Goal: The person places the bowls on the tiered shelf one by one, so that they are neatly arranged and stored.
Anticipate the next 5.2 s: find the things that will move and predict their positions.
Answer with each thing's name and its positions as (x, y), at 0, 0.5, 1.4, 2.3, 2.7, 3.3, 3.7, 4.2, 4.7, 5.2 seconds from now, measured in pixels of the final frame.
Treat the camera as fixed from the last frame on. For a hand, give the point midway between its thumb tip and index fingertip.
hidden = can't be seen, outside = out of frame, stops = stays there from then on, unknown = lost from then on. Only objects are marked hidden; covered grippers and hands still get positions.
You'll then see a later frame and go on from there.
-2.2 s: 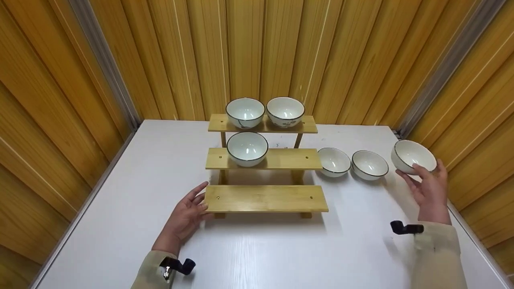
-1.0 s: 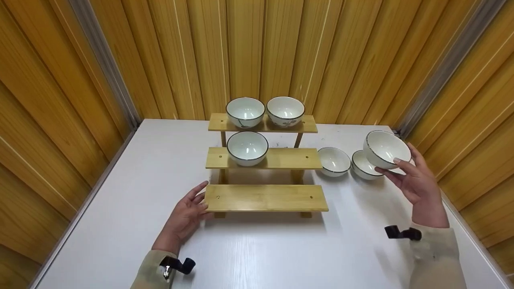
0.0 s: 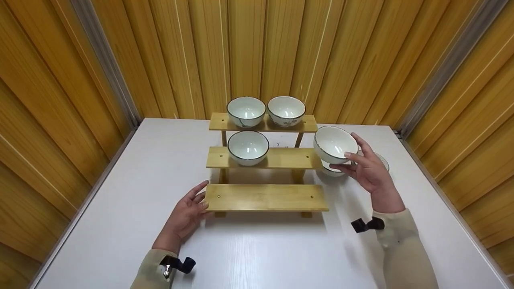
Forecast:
white ceramic bowl with dark rim: (336, 145) (309, 145) (291, 146) stops
right hand: (352, 146) (326, 145) (307, 145) (323, 146) (342, 144) (373, 145) (398, 150) (396, 164) (386, 170) (385, 170)

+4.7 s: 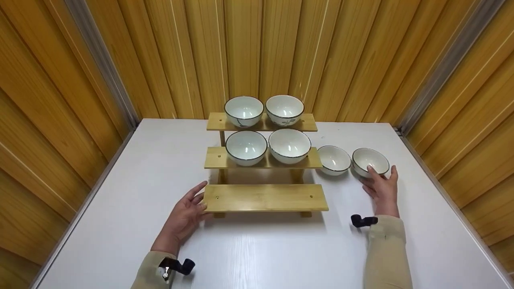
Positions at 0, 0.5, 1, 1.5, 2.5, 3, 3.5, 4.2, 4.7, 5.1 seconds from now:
white ceramic bowl with dark rim: (370, 163) (370, 163) (370, 163) (370, 162) (359, 141) (330, 144) (297, 159) (258, 183) (247, 190) (247, 190)
right hand: (386, 168) (386, 168) (385, 168) (386, 167) (378, 143) (349, 145) (316, 157) (276, 179) (265, 186) (265, 186)

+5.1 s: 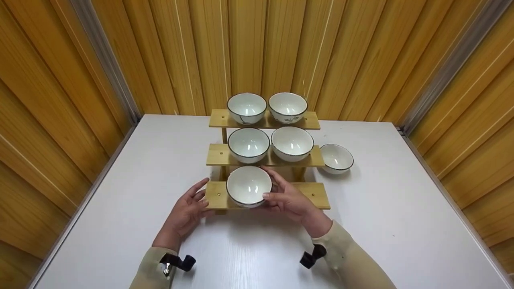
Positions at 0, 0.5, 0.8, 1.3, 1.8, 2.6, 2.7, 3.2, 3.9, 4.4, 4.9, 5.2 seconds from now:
right hand: (267, 184) (269, 183) (275, 181) (301, 173) (335, 154) (365, 146) (365, 148) (357, 159) (350, 162) (351, 163) (351, 162) (358, 159)

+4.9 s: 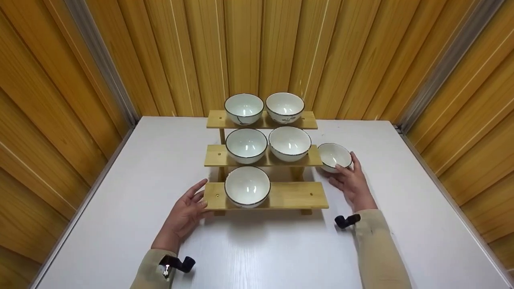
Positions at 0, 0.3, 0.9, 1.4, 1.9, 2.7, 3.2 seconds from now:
white ceramic bowl with dark rim: (334, 157) (340, 155) (353, 154) (349, 164) (332, 173) (301, 185) (294, 186)
right hand: (350, 161) (356, 158) (371, 157) (368, 165) (350, 173) (318, 183) (311, 184)

